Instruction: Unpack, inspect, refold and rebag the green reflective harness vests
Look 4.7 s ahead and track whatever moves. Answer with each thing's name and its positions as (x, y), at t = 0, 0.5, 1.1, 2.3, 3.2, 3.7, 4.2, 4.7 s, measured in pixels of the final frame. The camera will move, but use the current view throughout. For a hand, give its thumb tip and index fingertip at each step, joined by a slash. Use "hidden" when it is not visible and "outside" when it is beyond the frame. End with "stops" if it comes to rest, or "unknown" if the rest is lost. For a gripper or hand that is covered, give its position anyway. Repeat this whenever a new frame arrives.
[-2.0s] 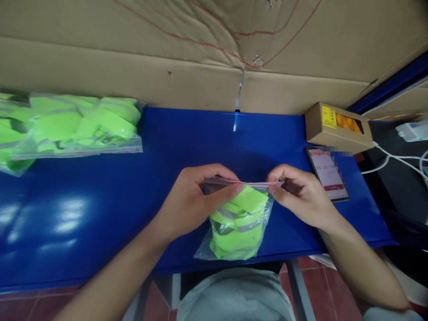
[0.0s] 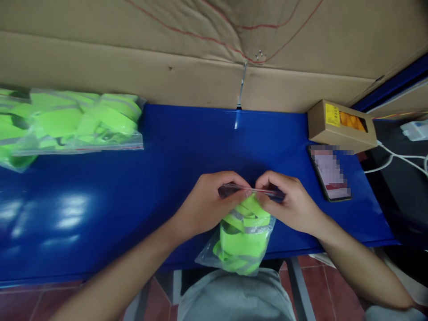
zip bag packed with a green reflective vest: (242, 232) (240, 230) (247, 222) (253, 188) (255, 185) (265, 181) (264, 176) (248, 156)
left hand: (251, 191)/(251, 195) (249, 187)/(246, 196) (245, 179)/(249, 182) (228, 160)/(227, 162) (256, 190)/(250, 161) (258, 201)/(252, 166) (237, 178)/(242, 155) (204, 166)/(226, 153)
right hand: (258, 195)/(258, 197) (257, 191)/(257, 192) (260, 184)/(261, 186) (291, 157)/(289, 159) (290, 151)/(284, 158) (287, 150)/(285, 153) (279, 182)/(284, 177) (253, 193)/(250, 171)

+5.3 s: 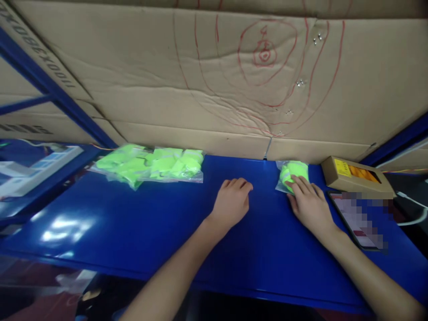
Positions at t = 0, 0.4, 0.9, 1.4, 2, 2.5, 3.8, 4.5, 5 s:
clear plastic zip bag: (188, 166) (190, 163) (245, 187) (263, 195) (261, 204) (253, 196) (254, 196) (255, 198) (259, 208)
green reflective harness vest: (188, 163) (190, 161) (245, 187) (263, 193) (260, 200) (253, 191) (251, 195) (252, 197) (255, 205)
left hand: (243, 191)/(251, 190) (202, 171)/(187, 155) (236, 179)/(242, 179) (265, 211)/(259, 180) (256, 196)/(261, 199) (242, 181)/(243, 176) (242, 180)/(240, 182) (243, 181)/(241, 182) (242, 182)/(240, 187)
right hand: (293, 193)/(287, 184) (255, 232)/(246, 224) (259, 200)/(264, 181) (268, 208)/(281, 183) (263, 238)/(272, 198) (267, 214)/(267, 194) (290, 195)/(300, 210) (301, 193)/(312, 205) (290, 199)/(284, 210)

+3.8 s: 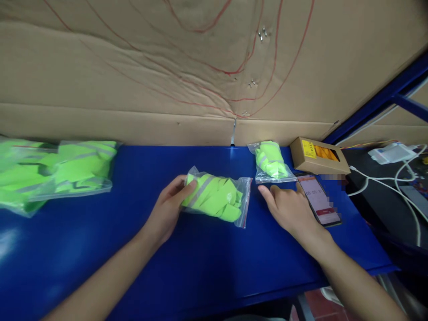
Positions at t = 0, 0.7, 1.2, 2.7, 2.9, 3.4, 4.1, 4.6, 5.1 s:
clear plastic zip bag: (216, 198) (218, 199) (222, 212) (222, 192) (212, 217) (213, 192) (218, 198) stops
green reflective harness vest: (213, 197) (215, 198) (217, 209) (221, 192) (211, 217) (212, 192) (215, 194) stops
left hand: (198, 181)/(198, 183) (199, 182)/(200, 182) (199, 184)/(198, 189) (199, 193)/(192, 186) (202, 203)/(187, 204) (190, 177)/(183, 185) (232, 242)/(228, 230) (231, 232)/(228, 236) (230, 233)/(228, 234)
right hand: (259, 188)/(270, 199) (270, 183)/(281, 192) (257, 197)/(251, 210) (254, 191)/(257, 199) (248, 200)/(260, 203) (248, 194)/(244, 187) (236, 221)/(233, 224) (235, 231)/(232, 231) (235, 232)/(233, 237)

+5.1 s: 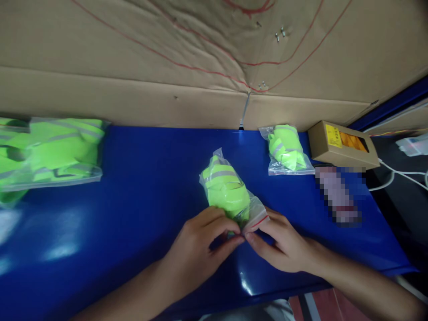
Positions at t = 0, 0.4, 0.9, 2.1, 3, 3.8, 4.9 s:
clear plastic zip bag: (230, 193) (231, 194) (230, 193) (239, 209) (237, 208) (238, 206) (239, 198)
green reflective harness vest: (226, 189) (227, 189) (226, 188) (235, 205) (235, 203) (235, 200) (234, 195)
left hand: (241, 236)/(239, 237) (237, 232)/(239, 235) (239, 236)/(237, 235) (235, 250)/(240, 258) (229, 251)/(233, 256) (233, 246)/(228, 261) (204, 202)/(205, 195)
right hand: (248, 236)/(247, 242) (243, 232)/(245, 232) (246, 235)/(244, 233) (257, 254)/(258, 264) (249, 249)/(253, 262) (240, 251)/(253, 263) (258, 206)/(258, 211)

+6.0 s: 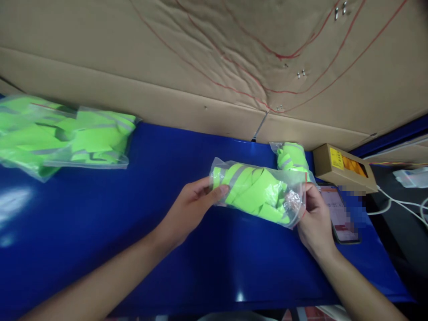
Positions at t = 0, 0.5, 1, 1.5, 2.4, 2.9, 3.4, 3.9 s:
clear plastic zip bag: (257, 193) (253, 197) (249, 203) (253, 209) (253, 200) (249, 210) (255, 206) (237, 186)
green reflective harness vest: (254, 192) (247, 198) (249, 204) (254, 209) (263, 200) (255, 208) (261, 210) (269, 208)
left hand: (229, 186)/(233, 186) (233, 193)/(228, 194) (239, 201)/(236, 197) (237, 201)/(236, 211) (230, 191)/(230, 182) (239, 213)/(228, 205) (238, 208)/(227, 208) (220, 182)/(209, 184)
right hand: (285, 197)/(297, 201) (270, 215)/(265, 188) (265, 211)/(261, 190) (262, 223)/(258, 195) (276, 200)/(270, 184) (263, 220)/(259, 194) (270, 220)/(263, 197) (281, 211)/(274, 191)

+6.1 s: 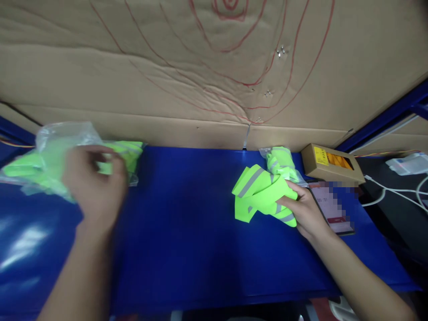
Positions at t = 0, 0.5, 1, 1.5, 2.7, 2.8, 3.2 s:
clear plastic zip bag: (67, 156) (77, 157) stops
green reflective harness vest: (265, 195) (258, 208) (235, 219) (231, 214) (233, 226) (234, 223) (239, 216)
left hand: (155, 163)/(148, 155) (229, 176)/(250, 200) (236, 187)/(240, 191) (214, 171)/(218, 169) (230, 184)/(233, 185) (226, 185)/(228, 182) (218, 214)/(228, 173)
right hand: (270, 200)/(270, 180) (268, 218)/(268, 201) (252, 235)/(242, 221) (248, 231)/(256, 207) (265, 199)/(268, 196) (270, 194)/(273, 191) (277, 185)/(281, 181)

